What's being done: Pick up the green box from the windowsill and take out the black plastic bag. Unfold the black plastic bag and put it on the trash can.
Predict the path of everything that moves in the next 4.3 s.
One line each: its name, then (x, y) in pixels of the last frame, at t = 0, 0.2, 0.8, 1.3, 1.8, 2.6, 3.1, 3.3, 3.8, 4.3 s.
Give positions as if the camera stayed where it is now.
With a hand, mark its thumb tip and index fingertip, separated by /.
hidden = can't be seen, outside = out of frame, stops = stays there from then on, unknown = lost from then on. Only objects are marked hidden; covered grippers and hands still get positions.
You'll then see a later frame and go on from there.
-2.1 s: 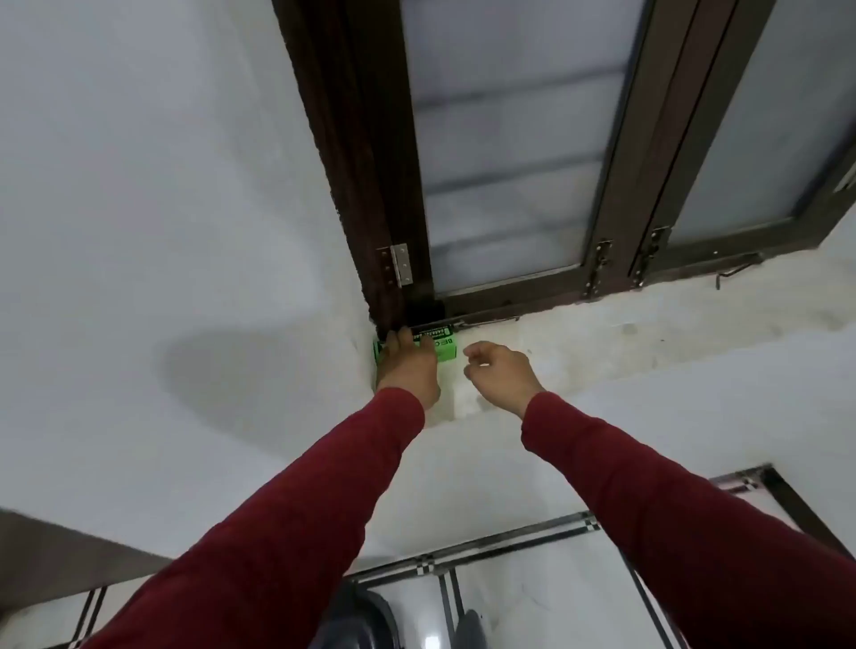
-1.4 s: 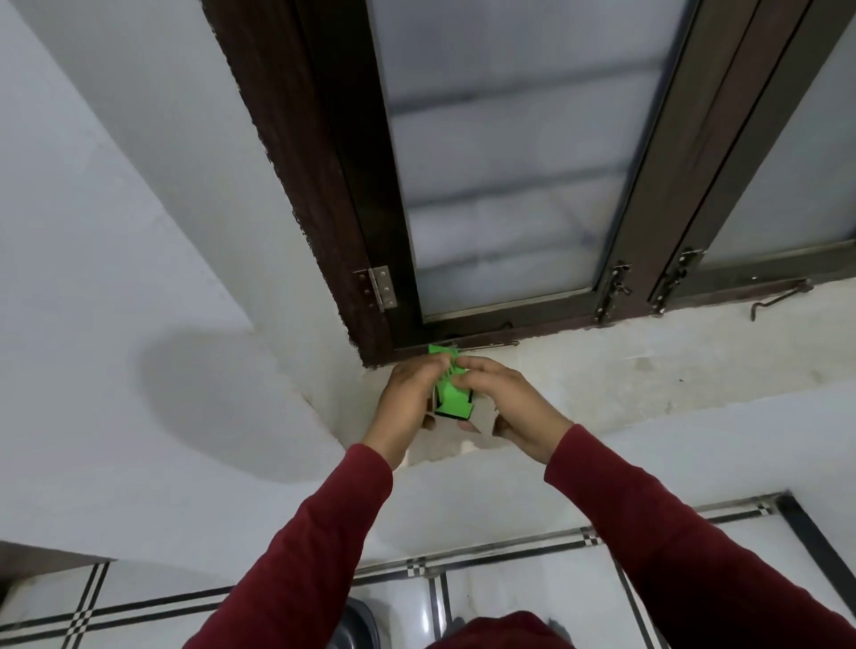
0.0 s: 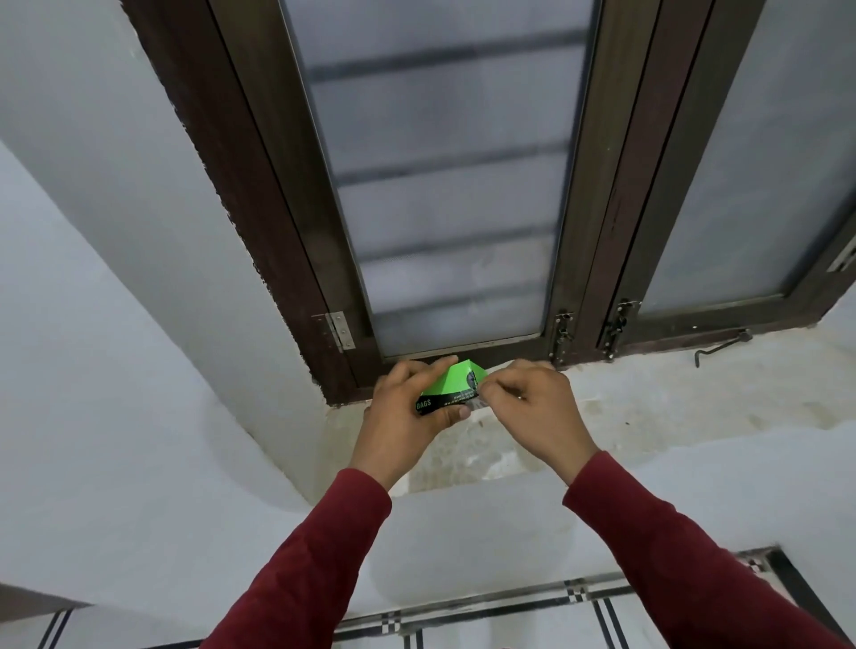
green cardboard box: (451, 384) (447, 383) (480, 371) (435, 356) (376, 426) stops
roll of black plastic bags: hidden hidden hidden (500, 370) (461, 391) (446, 415) (447, 412) (450, 413) (455, 411) (456, 409)
left hand: (471, 406)/(454, 353) (467, 402)/(449, 353) (479, 391)/(484, 340) (452, 378)/(432, 334) (473, 383)/(478, 394) (461, 416)/(470, 398) (455, 412)/(459, 404) (461, 402)/(474, 402) (456, 396)/(470, 402) (468, 407)/(475, 402)
right hand: (488, 379)/(478, 395) (484, 384)/(466, 390) (507, 376)/(492, 371) (513, 385)/(506, 381) (474, 404)/(475, 408) (475, 407)/(489, 395) (524, 411)/(490, 397) (470, 402)/(504, 391) (514, 412)/(476, 394) (492, 406)/(482, 399)

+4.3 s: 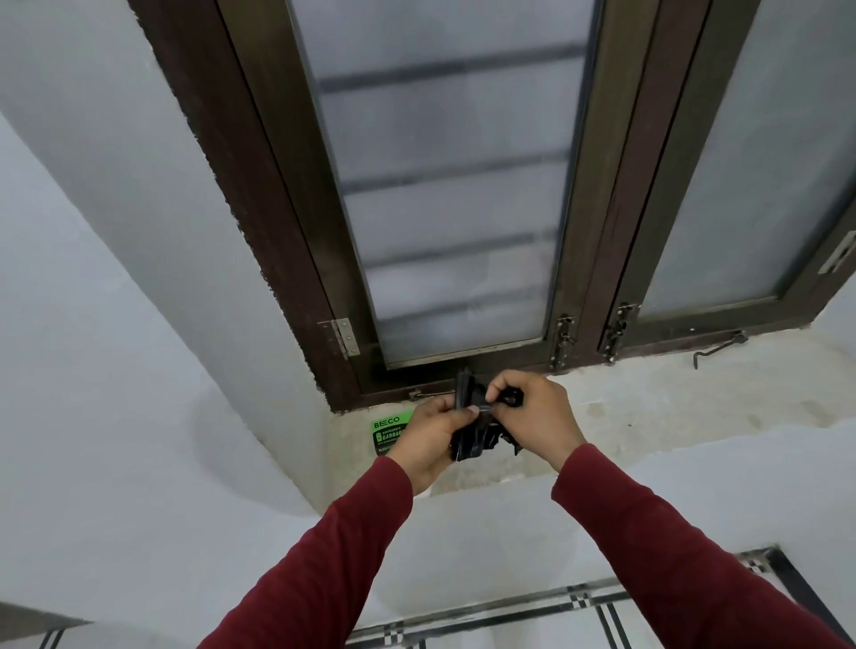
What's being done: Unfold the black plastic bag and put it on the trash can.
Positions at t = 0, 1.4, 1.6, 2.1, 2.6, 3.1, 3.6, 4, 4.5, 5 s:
roll of black plastic bags: (463, 413) (445, 415) (446, 417) (439, 416) (444, 415) (449, 419) (446, 421) (449, 420) (447, 401) (442, 398)
black plastic bag: (494, 422) (481, 423) (479, 418) (475, 423) (483, 430) (495, 435) (497, 432) (498, 430) (499, 430) (505, 435)
left hand: (475, 411)/(481, 406) (456, 398)/(464, 399) (452, 409)/(459, 403) (455, 410)/(459, 401) (456, 404)/(461, 402) (458, 404)/(469, 404) (453, 404)/(465, 400) (454, 403)/(465, 400) (456, 385)/(466, 374) (462, 413)/(456, 383)
right hand: (498, 410)/(488, 403) (505, 405)/(475, 404) (483, 401)/(492, 403) (513, 408)/(475, 404) (465, 408)/(484, 391) (471, 404)/(481, 400) (469, 401)/(476, 394) (475, 393)/(489, 405) (478, 420)/(483, 416) (485, 412)/(474, 408)

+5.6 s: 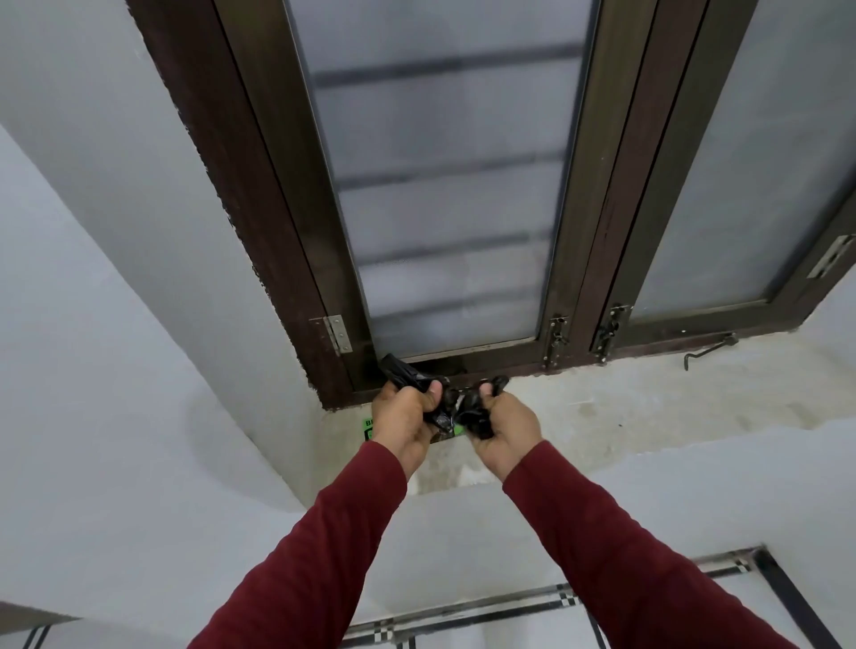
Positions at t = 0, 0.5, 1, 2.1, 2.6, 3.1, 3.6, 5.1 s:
green cardboard box: (370, 430) (370, 430) (370, 430) (370, 430) (439, 429) (430, 413) (420, 407) (415, 415)
roll of black plastic bags: (415, 384) (437, 395) (456, 402) (474, 398) (499, 398) (471, 366) hidden hidden
black plastic bag: (477, 412) (506, 398) (521, 394) (584, 413) stops
left hand: (438, 400)/(427, 377) (442, 390)/(447, 389) (451, 398)/(446, 378) (451, 387)/(448, 402) (457, 400)/(443, 408) (457, 396)/(446, 362) (426, 397)/(418, 378) (420, 408)/(401, 385)
right hand: (480, 395)/(477, 390) (506, 404)/(488, 379) (533, 432)/(509, 424) (498, 396)/(523, 395) (537, 397)/(511, 392) (483, 364)/(478, 349) (465, 365)/(468, 337) (418, 385)/(409, 366)

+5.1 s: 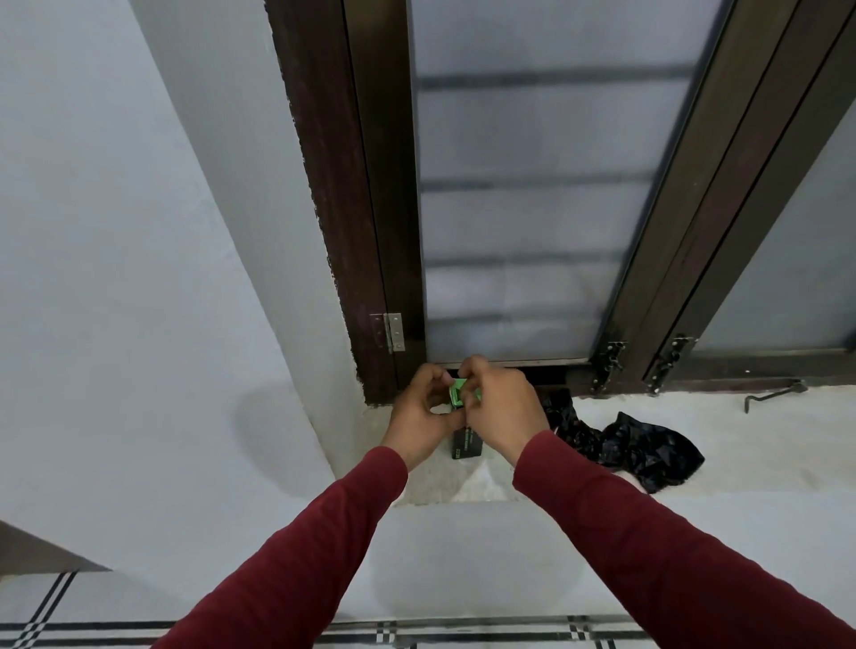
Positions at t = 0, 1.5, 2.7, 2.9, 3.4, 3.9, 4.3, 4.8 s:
green cardboard box: (464, 422) (397, 430) stops
black plastic bag: (626, 444) (621, 443) (464, 638) outside outside hidden hidden hidden
left hand: (469, 415)/(452, 390) (455, 432)/(457, 422) (473, 550)/(469, 534) outside outside outside unknown
right hand: (470, 392)/(462, 373) (556, 438)/(534, 417) (463, 623)/(451, 590) outside/(448, 645) outside unknown

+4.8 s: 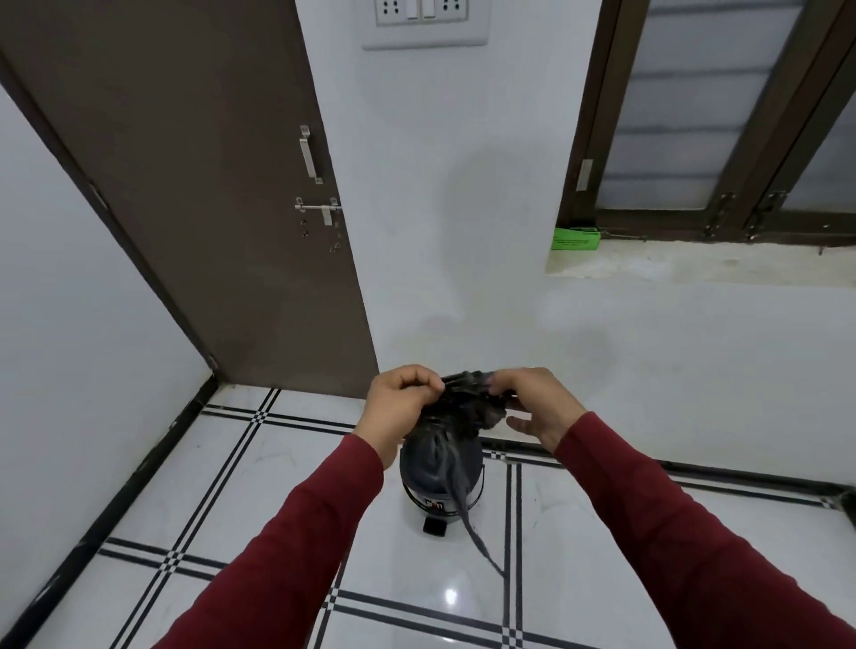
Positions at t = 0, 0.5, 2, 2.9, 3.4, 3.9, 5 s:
black plastic bag: (457, 428) (402, 384) (402, 370) (410, 381) (404, 366) (397, 381) (394, 352)
left hand: (430, 396)/(443, 389) (348, 384)/(353, 363) (339, 357)/(367, 343) (351, 377)/(395, 369) (348, 358)/(362, 319) (346, 371)/(353, 331) (339, 391)/(350, 357)
right hand: (493, 394)/(482, 387) (449, 393)/(436, 356) (440, 375)/(454, 365) (436, 371)/(454, 360) (437, 366)/(459, 329) (445, 384)/(453, 361) (431, 407)/(427, 388)

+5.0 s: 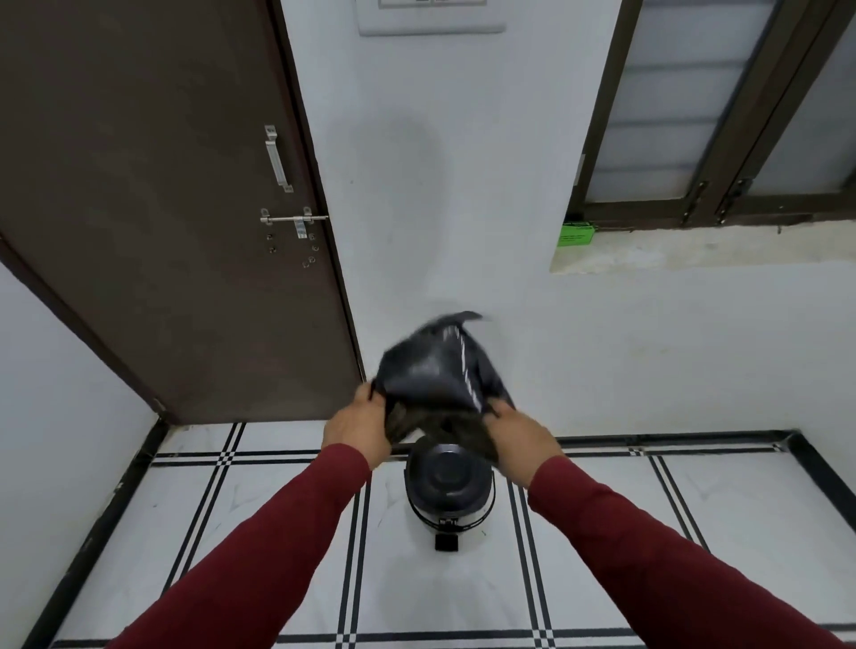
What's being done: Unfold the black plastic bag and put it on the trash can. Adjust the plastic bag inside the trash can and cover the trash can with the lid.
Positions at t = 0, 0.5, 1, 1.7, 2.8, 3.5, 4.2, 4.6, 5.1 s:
black plastic bag: (439, 381) (440, 505) (428, 447) (437, 397) (439, 441) (442, 468) (449, 466) (449, 457) (447, 458)
left hand: (383, 436)/(384, 394) (367, 483)/(373, 447) (353, 436)/(352, 392) (373, 378)/(391, 355) (394, 441)/(400, 403) (410, 472)/(424, 440) (427, 463)/(431, 431) (413, 453)/(421, 431) (400, 462)/(409, 445)
right hand: (496, 440)/(483, 418) (515, 506)/(499, 501) (494, 424)/(480, 421) (480, 383)/(467, 383) (473, 449)/(473, 445) (469, 473)/(468, 463) (476, 463)/(479, 451) (477, 455)/(478, 451) (492, 468)/(492, 461)

